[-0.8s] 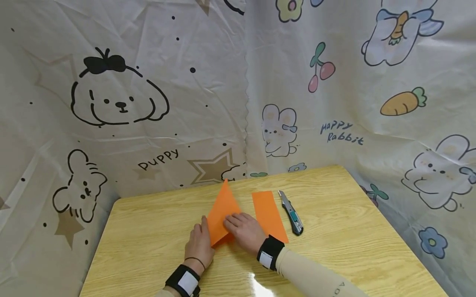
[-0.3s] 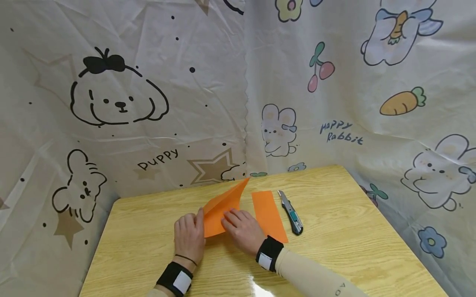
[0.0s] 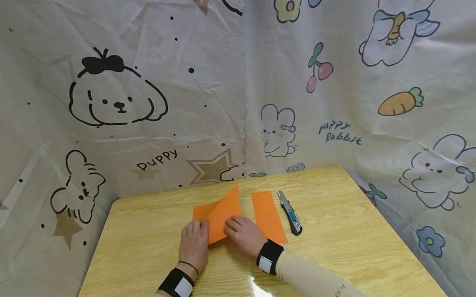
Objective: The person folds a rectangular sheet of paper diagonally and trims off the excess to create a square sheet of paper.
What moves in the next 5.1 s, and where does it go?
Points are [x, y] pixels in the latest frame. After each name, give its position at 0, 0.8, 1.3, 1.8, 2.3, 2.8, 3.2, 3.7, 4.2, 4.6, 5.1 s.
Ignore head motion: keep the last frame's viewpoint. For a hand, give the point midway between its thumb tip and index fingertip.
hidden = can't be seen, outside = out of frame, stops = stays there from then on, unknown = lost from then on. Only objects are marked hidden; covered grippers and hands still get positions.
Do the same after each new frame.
left hand: [203, 223] [217, 237] [218, 237] stops
right hand: [223, 228] [227, 241] [229, 242] [220, 232] [216, 227] [221, 220] [226, 214] [229, 208] stops

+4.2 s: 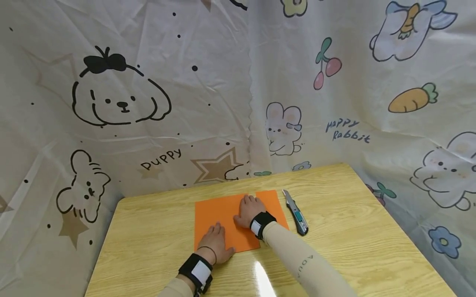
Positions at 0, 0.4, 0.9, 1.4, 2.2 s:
left hand: [226, 234] [233, 232] [227, 239] [223, 246] [216, 262]

